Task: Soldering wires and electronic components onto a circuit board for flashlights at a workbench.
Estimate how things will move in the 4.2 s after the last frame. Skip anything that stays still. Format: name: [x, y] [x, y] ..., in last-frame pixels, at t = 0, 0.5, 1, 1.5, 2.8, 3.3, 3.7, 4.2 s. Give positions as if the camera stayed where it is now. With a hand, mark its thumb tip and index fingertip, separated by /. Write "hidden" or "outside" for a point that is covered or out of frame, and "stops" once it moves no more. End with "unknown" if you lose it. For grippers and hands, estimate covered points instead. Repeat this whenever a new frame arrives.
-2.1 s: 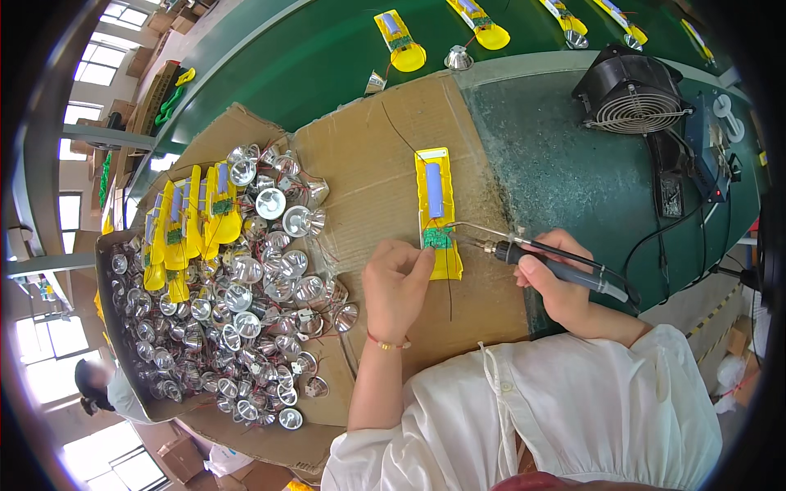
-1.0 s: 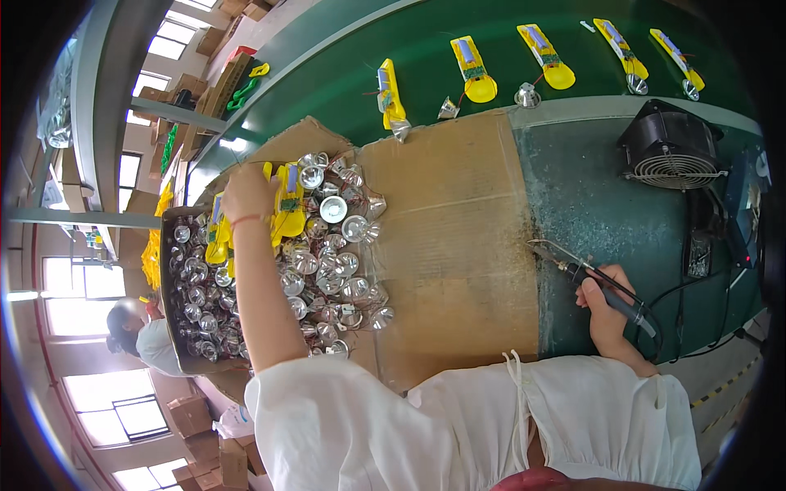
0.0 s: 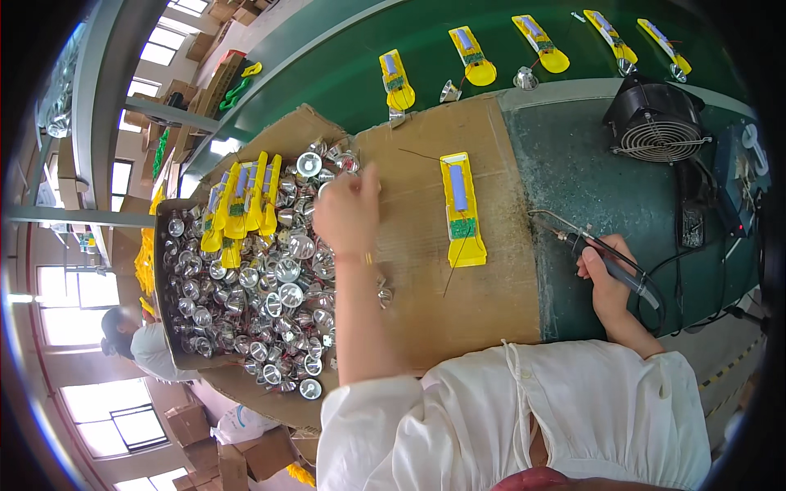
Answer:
soldering iron with solder feeder: [608, 261] [598, 270] [566, 272] [552, 264] [565, 272] [568, 269] [591, 270] [608, 263]
yellow flashlight housing: [462, 209] [462, 209] [462, 209] [462, 209] [462, 209] [462, 209] [460, 208] [471, 151]
silver reflector with wires: hidden [431, 260] [443, 273] [444, 276] [461, 276] [457, 276] [465, 277] [483, 209]
left hand: [380, 172]/[363, 189] [429, 245]/[422, 234] [456, 250]/[451, 254] [458, 249]/[452, 255] [465, 251]/[456, 252] [464, 250]/[458, 250] [464, 247]/[457, 251] [462, 191]/[453, 201]
right hand: [586, 246]/[589, 246] [572, 259]/[578, 255] [534, 264]/[543, 258] [519, 254]/[529, 252] [534, 263]/[541, 259] [535, 259]/[542, 254] [564, 256]/[569, 252] [583, 248]/[587, 247]

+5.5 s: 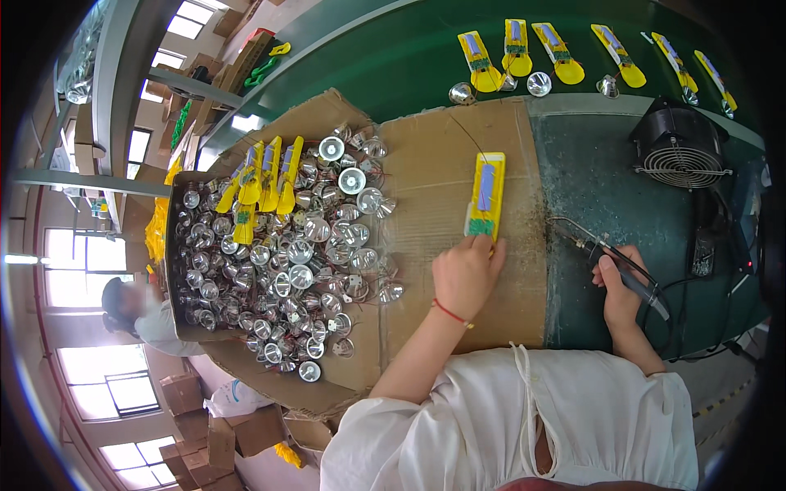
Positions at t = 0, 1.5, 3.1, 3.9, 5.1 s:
soldering iron with solder feeder: [624, 275] [579, 288] [606, 284] [615, 278] [623, 280]
yellow flashlight housing: [486, 200] [495, 213] [495, 208] [464, 64] [464, 64]
yellow flashlight housing: [290, 176] [290, 176] [290, 176] [294, 164] [488, 204]
silver reflector with wires: hidden [455, 245] [465, 253] [449, 98] [449, 98]
left hand: [496, 238]/[478, 244] [477, 252]/[473, 250] [479, 241]/[476, 243] [297, 182]/[286, 191] [385, 227]/[385, 220]
right hand: [605, 256]/[607, 252] [549, 277]/[558, 272] [581, 267]/[587, 264] [595, 261]/[597, 258] [601, 260]/[603, 258]

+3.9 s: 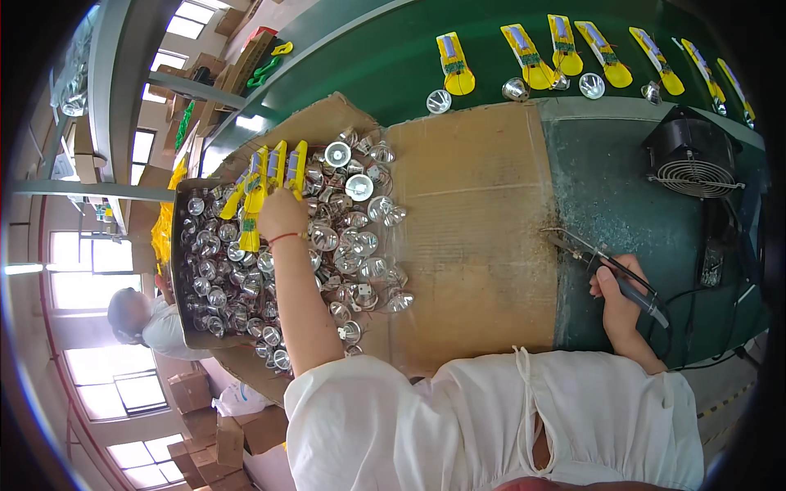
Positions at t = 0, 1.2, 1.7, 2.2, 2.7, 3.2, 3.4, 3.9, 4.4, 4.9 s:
soldering iron with solder feeder: [621, 285] [629, 287] [598, 297] [584, 288] [595, 289] [598, 292] [598, 293] [595, 292] [600, 294] [583, 289]
yellow flashlight housing: [296, 172] [495, 212] stops
silver reflector with wires: hidden [381, 207] [421, 233] [468, 263] [468, 262] [468, 278] [472, 282] [475, 289] [450, 270] [456, 268]
left hand: [300, 189]/[289, 199] [390, 233]/[390, 227] [475, 248]/[475, 247] [485, 251]/[484, 251] [485, 252]/[484, 252] [468, 247]/[463, 243] [478, 251]/[472, 251] [478, 271]/[469, 264] [462, 263]/[460, 250] [477, 252]/[475, 246]
right hand: [602, 267]/[604, 264] [607, 267]/[609, 264] [569, 284]/[579, 280] [553, 272]/[563, 269] [567, 273]/[573, 269] [568, 275]/[574, 271] [568, 275]/[575, 271] [571, 277]/[578, 273] [573, 281]/[579, 275] [552, 278]/[561, 273]

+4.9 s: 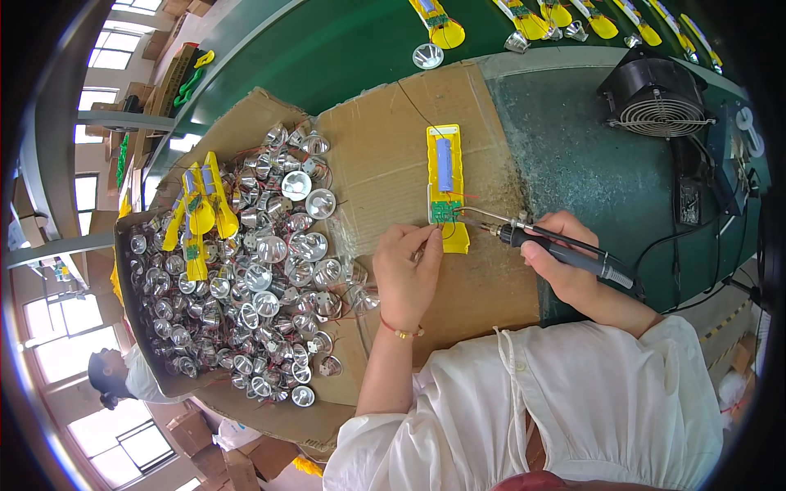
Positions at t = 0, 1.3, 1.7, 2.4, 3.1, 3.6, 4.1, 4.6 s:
soldering iron with solder feeder: [564, 252] [619, 247] [616, 238] [608, 228] [611, 231] [612, 238] [612, 240] [608, 233]
yellow flashlight housing: [446, 189] [446, 189] [422, 176] [122, 345] [224, 211] [364, 50] [408, 21] [408, 21]
yellow flashlight housing: [199, 200] [199, 200] [199, 200] [199, 200] [199, 200] [199, 200] [199, 200] [193, 183]
silver reflector with wires: [418, 255] hidden hidden outside [351, 309] [366, 119] [393, 57] [393, 57]
left hand: [437, 233]/[434, 227] [433, 202]/[413, 196] [431, 137]/[415, 110] [104, 217]/[124, 116] [202, 142]/[226, 84] [376, 28]/[357, 17] [266, 62]/[248, 57] [197, 205]/[204, 215]
right hand: [527, 246]/[535, 239] [586, 226]/[589, 223] [582, 218]/[584, 215] [585, 208]/[586, 211] [585, 212]/[584, 213] [587, 222]/[590, 222] [587, 226]/[591, 225] [580, 212]/[582, 212]

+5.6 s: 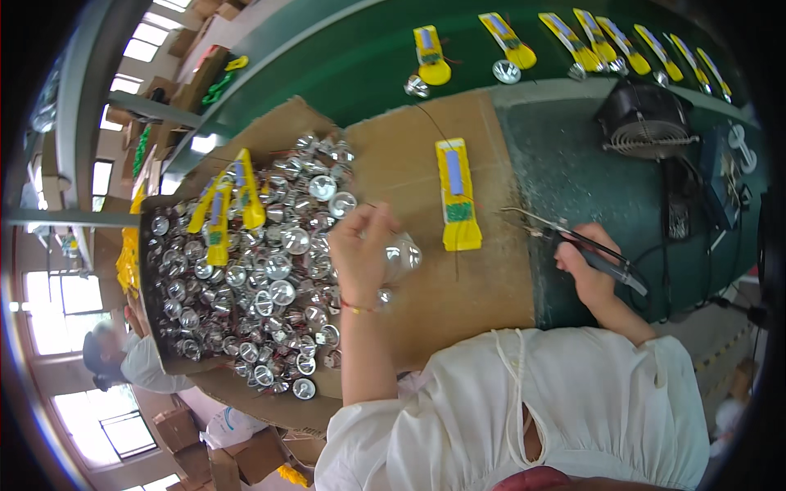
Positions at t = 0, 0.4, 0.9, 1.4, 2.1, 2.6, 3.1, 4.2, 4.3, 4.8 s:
soldering iron with solder feeder: [596, 259] [557, 257] [559, 255] [561, 256] [561, 247] [593, 251] [604, 247] stops
yellow flashlight housing: [457, 194] [457, 194] [457, 194] [457, 194] [457, 194] [458, 188] [403, 71] stops
silver reflector with wires: [402, 254] [431, 242] [433, 235] [435, 243] [437, 253] [450, 248] [401, 103] stops
silver reflector with wires: hidden hidden hidden hidden hidden hidden hidden [340, 205] [341, 210] [400, 228]
left hand: [384, 206]/[390, 216] [448, 234]/[443, 236] [452, 231]/[446, 233] [452, 232]/[447, 231] [458, 231]/[455, 231] [451, 232]/[450, 233] [362, 95]/[349, 102] [364, 192]/[332, 188] [357, 203]/[337, 202] [414, 225]/[400, 203]
right hand: [562, 244]/[567, 241] [524, 250]/[534, 246] [529, 244]/[535, 242] [531, 246]/[538, 240] [525, 236]/[530, 233] [565, 236]/[567, 233] [573, 229]/[574, 228] stops

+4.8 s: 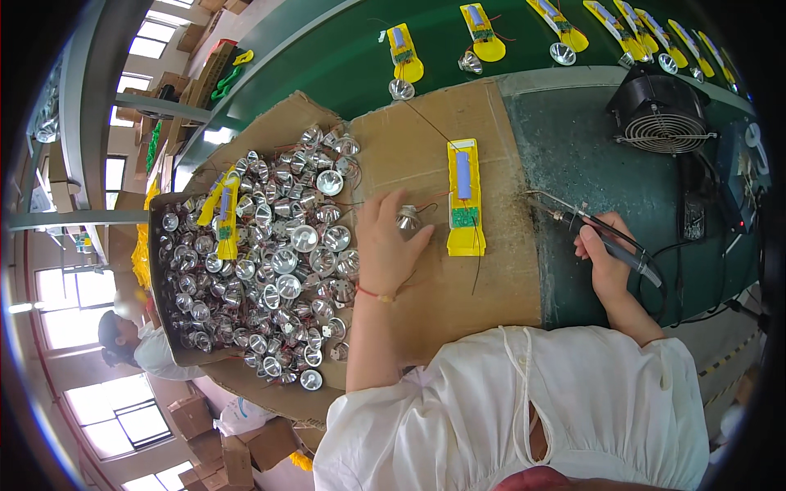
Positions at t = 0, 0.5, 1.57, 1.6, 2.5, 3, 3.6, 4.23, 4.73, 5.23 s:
soldering iron with solder feeder: [610, 244] [591, 267] [573, 262] [573, 262] [563, 254] [564, 253] [601, 252] stops
yellow flashlight housing: [464, 198] [464, 198] [464, 198] [464, 198] [464, 198] [464, 198] [467, 196] [372, 61] [375, 41] [375, 41]
silver reflector with wires: [407, 220] hidden [441, 254] [441, 253] [441, 262] [437, 261] [432, 259] [366, 106] hidden hidden
small white plastic piece: [382, 36] [382, 36] [382, 36] [382, 36] [382, 36] [382, 36] [382, 36] [382, 36] outside hidden
left hand: [422, 217]/[406, 194] [451, 234]/[445, 233] [458, 236]/[454, 238] [459, 236]/[454, 237] [459, 241]/[457, 236] [459, 241]/[459, 238] [454, 239]/[451, 233] [366, 69]/[355, 75] [413, 25]/[411, 26] [428, 13]/[428, 15]
right hand: [584, 226]/[585, 223] [557, 251]/[564, 246] [540, 250]/[548, 244] [541, 250]/[549, 244] [532, 243]/[538, 237] [533, 241]/[539, 237] [570, 235]/[575, 233] [568, 233]/[577, 231] [568, 241]/[582, 236] [568, 244]/[581, 238]

